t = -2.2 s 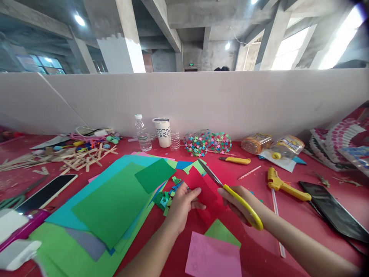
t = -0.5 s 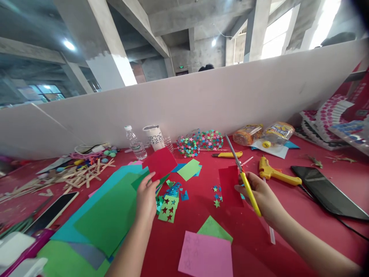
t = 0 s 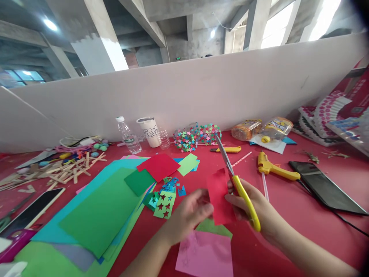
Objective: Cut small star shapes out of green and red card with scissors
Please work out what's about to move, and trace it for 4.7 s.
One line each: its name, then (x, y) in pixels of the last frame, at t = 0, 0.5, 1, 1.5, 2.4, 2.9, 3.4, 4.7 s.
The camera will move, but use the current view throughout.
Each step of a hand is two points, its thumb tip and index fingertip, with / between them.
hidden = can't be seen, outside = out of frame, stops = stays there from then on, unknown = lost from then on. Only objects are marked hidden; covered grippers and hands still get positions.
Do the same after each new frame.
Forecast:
yellow-handled scissors: (236, 182) (240, 182) (237, 204) (230, 219) (228, 221) (228, 221) (228, 220) (223, 221)
narrow red card strip: (220, 197) (213, 224) (188, 197) (189, 200) (191, 202) (191, 203) (191, 203) (204, 197)
left hand: (214, 203)/(220, 196) (216, 211)/(220, 207) (190, 184)/(189, 182) (189, 186)/(187, 181) (189, 188)/(192, 185) (188, 188)/(189, 191) (189, 188)/(188, 193) (189, 186)/(194, 194)
right hand: (223, 194)/(229, 191) (225, 194)/(230, 191) (223, 213)/(233, 214) (221, 236)/(231, 244) (216, 225)/(236, 246) (215, 223)/(235, 241) (215, 223)/(236, 240) (215, 227)/(234, 254)

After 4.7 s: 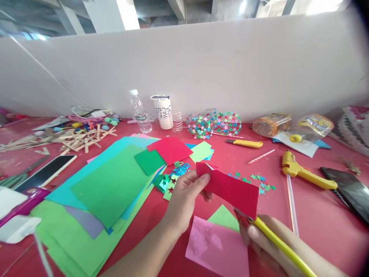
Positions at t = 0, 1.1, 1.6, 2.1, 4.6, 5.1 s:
narrow red card strip: (228, 189) (219, 194) (200, 187) (197, 181) (193, 185) (193, 185)
left hand: (210, 174)/(215, 184) (205, 173)/(204, 175) (207, 172)/(207, 172) (205, 167)/(208, 177) (203, 181)/(199, 197) (203, 181)/(201, 194)
right hand: (247, 228)/(259, 258) (243, 220)/(254, 240) (240, 217)/(255, 237) (240, 215)/(258, 235) unknown

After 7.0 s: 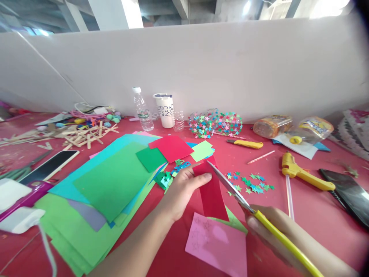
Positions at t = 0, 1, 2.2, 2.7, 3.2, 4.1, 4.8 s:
yellow-handled scissors: (255, 212) (253, 214) (254, 213) (264, 201) (247, 217) (253, 216) (255, 217)
narrow red card strip: (211, 191) (207, 183) (199, 185) (208, 165) (185, 173) (188, 158) (190, 156)
left hand: (213, 174)/(215, 170) (210, 169)/(215, 168) (207, 166)/(208, 176) (199, 162)/(206, 162) (201, 168)/(207, 179) (203, 165)/(204, 174) (203, 167)/(204, 182)
right hand: (242, 215)/(259, 236) (237, 212)/(258, 231) (239, 218)/(255, 237) (253, 200)/(263, 234) (237, 217)/(251, 242) (241, 219)/(255, 244) (249, 227)/(242, 231)

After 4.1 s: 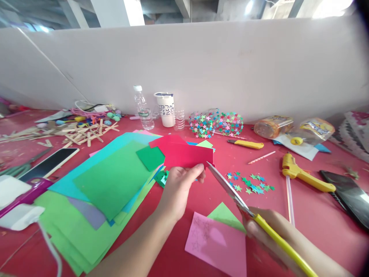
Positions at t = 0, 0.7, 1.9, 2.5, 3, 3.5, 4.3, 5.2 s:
yellow-handled scissors: (254, 216) (256, 217) (256, 216) (254, 216) (249, 222) (250, 221) (250, 219) (254, 220)
narrow red card strip: (189, 157) (191, 155) (191, 155) (191, 157) (187, 164) (186, 168) (191, 168) (188, 165)
left hand: (204, 165)/(205, 174) (204, 167)/(204, 182) (205, 166)/(204, 183) (204, 166)/(205, 176) (203, 170)/(202, 174) (203, 171)/(203, 175) (202, 173)/(206, 180) (202, 170)/(202, 180)
right hand: (242, 219)/(255, 244) (250, 227)/(242, 232) (261, 219)/(265, 242) (247, 221)/(259, 246) (244, 229)/(250, 253) (244, 228)/(238, 238) (241, 218)/(247, 243) (238, 223)/(254, 242)

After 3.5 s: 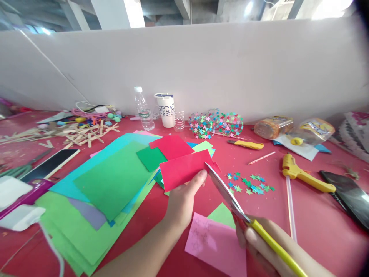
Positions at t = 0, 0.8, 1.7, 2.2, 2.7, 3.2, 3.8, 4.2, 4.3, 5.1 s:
narrow red card strip: (186, 168) (191, 169) (188, 166) (196, 148) (199, 147) (206, 152) (207, 153) (207, 153) (207, 153) (211, 152)
right hand: (243, 228)/(238, 239) (241, 219)/(247, 243) (237, 223)/(254, 242) (247, 225)/(258, 248) (240, 231)/(252, 249) (245, 230)/(253, 249) (247, 232)/(257, 251) (249, 229)/(254, 248) (246, 227)/(258, 247) (240, 222)/(254, 244)

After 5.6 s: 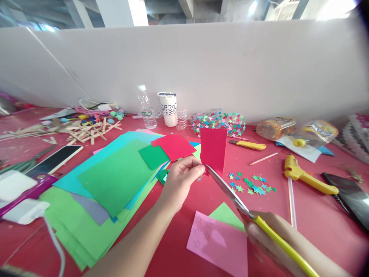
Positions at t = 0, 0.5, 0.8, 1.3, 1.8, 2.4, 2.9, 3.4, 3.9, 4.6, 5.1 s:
narrow red card strip: (213, 151) (209, 153) (207, 152) (202, 153) (203, 154) (207, 157) (208, 151) (227, 161) (228, 172) (230, 177) (231, 173)
left hand: (203, 167)/(202, 176) (199, 163)/(197, 168) (199, 164)/(195, 170) (203, 167)/(200, 173) (203, 167)/(199, 173) (201, 163)/(193, 175) (213, 169)/(212, 175) (202, 162)/(202, 168) (206, 164)/(205, 171) (208, 166)/(206, 172) (208, 167)/(206, 172)
right hand: (242, 220)/(258, 246) (252, 227)/(259, 248) (250, 227)/(243, 233) (251, 222)/(246, 236) (254, 220)/(268, 246) (274, 233)/(257, 242) (243, 216)/(254, 240) (239, 221)/(249, 242) (236, 226)/(253, 245) (241, 225)/(255, 248) (244, 220)/(256, 245)

